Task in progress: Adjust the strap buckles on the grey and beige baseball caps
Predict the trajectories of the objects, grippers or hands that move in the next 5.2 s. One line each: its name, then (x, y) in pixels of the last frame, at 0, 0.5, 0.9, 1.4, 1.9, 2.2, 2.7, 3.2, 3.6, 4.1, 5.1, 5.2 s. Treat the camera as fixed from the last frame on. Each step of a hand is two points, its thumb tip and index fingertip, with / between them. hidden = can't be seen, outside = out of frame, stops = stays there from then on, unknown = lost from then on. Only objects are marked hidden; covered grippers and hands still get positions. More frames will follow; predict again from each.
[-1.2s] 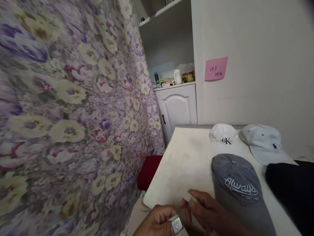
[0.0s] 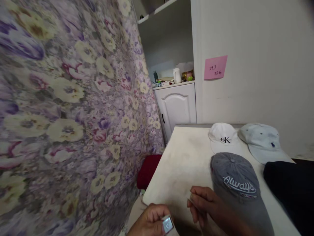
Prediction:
beige baseball cap: (182, 228) (180, 231) (179, 234) (181, 234) (182, 235) (182, 235) outside outside outside outside (185, 233) (185, 233)
left hand: (170, 227)/(167, 231) (169, 230)/(167, 233) (173, 233)/(171, 235) (177, 231)/(171, 234) (180, 230)/(174, 232) (182, 228)/(178, 232) (184, 227)/(179, 233) (185, 229)/(182, 234) (185, 227)/(180, 230) (186, 225)/(182, 222) (187, 218)/(182, 215) (187, 219)/(182, 215)
right hand: (189, 195)/(189, 209) (193, 207)/(192, 216) (186, 222)/(191, 229) (184, 219)/(190, 228) (185, 218)/(192, 226) (186, 220)/(193, 229) (188, 229)/(191, 232) (190, 234)/outside (187, 227)/(192, 229) (187, 225)/(193, 227) (187, 217)/(193, 222) (187, 217)/(194, 221)

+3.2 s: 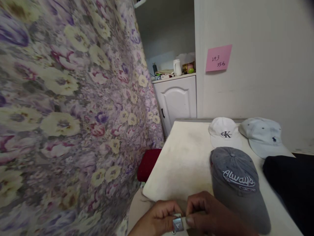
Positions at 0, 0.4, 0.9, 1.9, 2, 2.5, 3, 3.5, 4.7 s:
beige baseball cap: (182, 231) (182, 230) (182, 229) (183, 225) (183, 225) (183, 225) (183, 225) (180, 225) (172, 216)
left hand: (184, 222)/(180, 226) (184, 219)/(179, 222) (184, 218)/(181, 215) (185, 211)/(181, 208) (186, 212)/(180, 208) (186, 213)/(181, 210) (184, 212)/(175, 212) (180, 204)/(171, 204) (169, 199)/(170, 191)
right hand: (188, 226)/(192, 228) (185, 220)/(190, 221) (186, 217)/(191, 220) (186, 210)/(192, 215) (186, 210)/(192, 214) (185, 210)/(192, 214) (184, 209)/(192, 213) (182, 201)/(190, 209) (174, 193)/(181, 203)

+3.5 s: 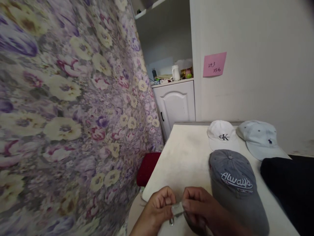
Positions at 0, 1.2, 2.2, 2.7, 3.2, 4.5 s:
beige baseball cap: (179, 227) (171, 219) (174, 219) stops
left hand: (179, 205)/(171, 206) (169, 201)/(169, 194) (172, 204)/(174, 198) (173, 209)/(175, 204) (175, 212)/(178, 206) (178, 218)/(181, 207)
right hand: (181, 203)/(188, 211) (173, 196)/(180, 206) (177, 199)/(180, 207) (179, 202)/(182, 209) (180, 204)/(184, 211) (183, 206)/(188, 213)

